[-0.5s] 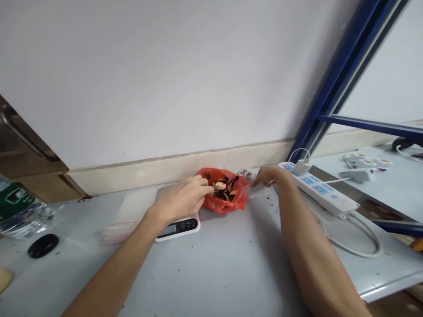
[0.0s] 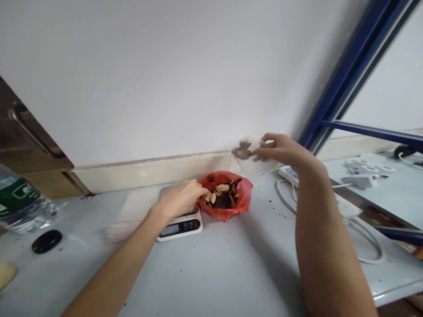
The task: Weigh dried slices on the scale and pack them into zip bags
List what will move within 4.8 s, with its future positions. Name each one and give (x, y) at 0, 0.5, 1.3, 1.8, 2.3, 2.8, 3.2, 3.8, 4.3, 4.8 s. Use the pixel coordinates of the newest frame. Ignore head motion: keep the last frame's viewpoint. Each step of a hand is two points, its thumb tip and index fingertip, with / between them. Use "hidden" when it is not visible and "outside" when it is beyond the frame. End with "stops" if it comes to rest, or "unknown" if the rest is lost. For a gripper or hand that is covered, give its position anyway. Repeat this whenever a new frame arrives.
clear zip bag: (252, 158) (242, 157) (213, 188) (191, 179) (193, 192) (192, 193) (190, 194) (191, 186) (189, 193) (197, 164)
small bunch of dried slices: (243, 150) (232, 149) (198, 187) (178, 181) hidden hidden hidden hidden hidden (188, 167)
right hand: (249, 155)/(259, 150) (240, 152)/(253, 148) (215, 180)/(212, 176) (207, 181)/(217, 181) (197, 184)/(205, 184) (190, 187)/(202, 184) (194, 190)/(201, 188) (208, 174)/(213, 175) (202, 185)/(193, 187) (203, 180)/(196, 145)

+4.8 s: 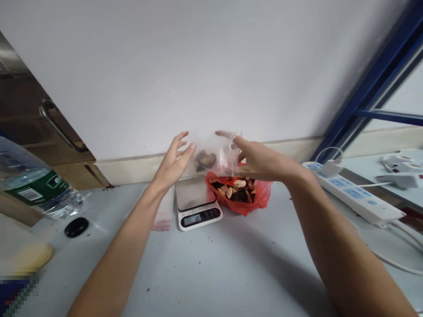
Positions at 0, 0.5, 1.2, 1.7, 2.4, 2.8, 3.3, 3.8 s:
clear zip bag: (215, 157) (221, 159) (243, 152) (230, 139) (157, 166) (135, 204) (147, 204) (156, 210)
left hand: (196, 146)/(193, 135) (211, 156)/(200, 144) (227, 154)/(221, 149) (211, 147)/(198, 143) (144, 170)/(144, 171) (125, 183)/(127, 186) (163, 198)/(169, 187) (168, 195)/(171, 188)
right hand: (222, 173)/(213, 137) (254, 179)/(247, 173) (252, 152)/(254, 153) (244, 157)/(249, 158) (179, 155)/(176, 159) (144, 220)/(148, 221) (151, 229)/(149, 230) (178, 207)/(168, 207)

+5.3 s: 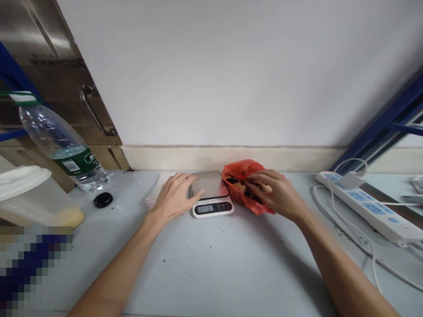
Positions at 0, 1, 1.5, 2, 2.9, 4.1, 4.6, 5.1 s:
small bunch of pale dried slices: hidden hidden hidden hidden (254, 177) (208, 183) stops
round dark-rimmed dried slice: hidden hidden hidden hidden (251, 170) (214, 171) (232, 166) (248, 162)
left hand: (200, 190)/(197, 182) (205, 213)/(201, 177) (206, 199)/(200, 175) (193, 191)/(190, 185) (192, 192)/(192, 184) (191, 194)/(194, 177) (183, 190)/(185, 173) (185, 189)/(187, 174)
right hand: (250, 183)/(244, 183) (238, 192)/(232, 179) (238, 181)/(231, 170) unknown

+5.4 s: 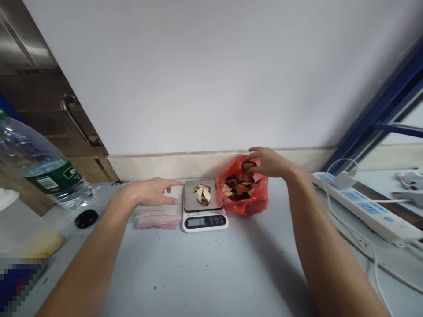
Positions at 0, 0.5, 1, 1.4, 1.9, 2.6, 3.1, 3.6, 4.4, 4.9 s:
clear zip bag: (159, 210) (159, 210) (159, 210) (159, 210) (159, 210) (159, 210) (160, 204) (165, 182) (186, 184) (174, 190)
left hand: (178, 201)/(181, 184) (178, 202)/(183, 184) (179, 204)/(182, 184) (179, 202)/(182, 183) (178, 203)/(183, 184) (157, 214)/(166, 205) (158, 200)/(167, 199) (174, 174)/(172, 162) (194, 203)/(195, 158) (176, 204)/(180, 176)
right hand: (250, 169)/(242, 169) (242, 189)/(238, 190) (236, 189)/(238, 187) (241, 178)/(236, 181) (211, 180)/(206, 182) (221, 181)/(214, 179) (237, 180)/(234, 179) (182, 184)/(181, 189) (188, 178)/(196, 180) (202, 204)/(196, 192)

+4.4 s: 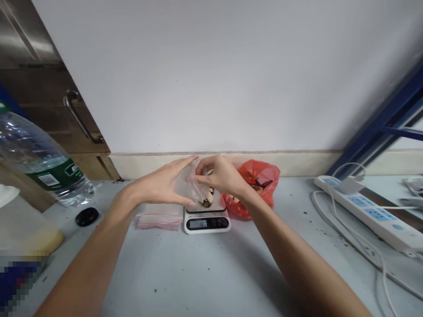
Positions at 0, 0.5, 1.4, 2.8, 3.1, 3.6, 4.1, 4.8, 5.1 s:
clear zip bag: (190, 185) (176, 191) (190, 192) (179, 177) (184, 186) (193, 178) (200, 179) (215, 183) (214, 182)
small bunch of pale dried slices: (208, 198) (203, 194) (203, 179) hidden hidden (187, 196) (194, 189) (209, 194) (209, 194)
dark brown dried slice: hidden hidden hidden (211, 195) (209, 182) (207, 186) (204, 191) (220, 198) (220, 196)
left hand: (196, 205)/(197, 158) (178, 204)/(182, 176) (193, 204)/(200, 186) (180, 188)/(188, 162) (184, 198)/(194, 175) (190, 180)/(195, 151) (195, 176)/(193, 159) (205, 183)/(203, 162) (207, 181)/(197, 176)
right hand: (190, 179)/(199, 181) (203, 205)/(197, 192) (202, 194)/(198, 172) (210, 195)/(207, 193) (200, 176)/(205, 172) (208, 176)/(210, 176) (211, 166)/(221, 163) (211, 166)/(218, 170) (215, 161)/(221, 165)

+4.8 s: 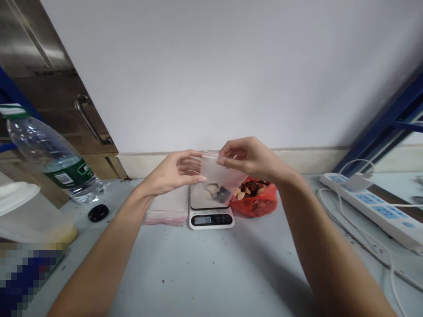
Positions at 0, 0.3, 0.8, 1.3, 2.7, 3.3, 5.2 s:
clear zip bag: (218, 179) (218, 178) (221, 175) (219, 184) (204, 182) (204, 176) (305, 203)
small bunch of pale dried slices: (213, 190) (214, 190) (217, 189) (217, 196) (201, 192) (191, 186) hidden
dark brown dried slice: (223, 194) (224, 193) (228, 189) (228, 196) (211, 190) (202, 187) hidden
left hand: (209, 179)/(207, 160) (211, 178)/(202, 174) (207, 189)/(202, 178) (209, 167)/(206, 170) (191, 161)/(185, 172) (189, 150)/(186, 157) (237, 204)/(251, 206)
right hand: (215, 163)/(221, 167) (218, 159)/(225, 163) (223, 154)/(230, 158) (215, 168)/(223, 173) (218, 166)/(225, 170) (243, 162)/(239, 154) (259, 197)/(251, 191)

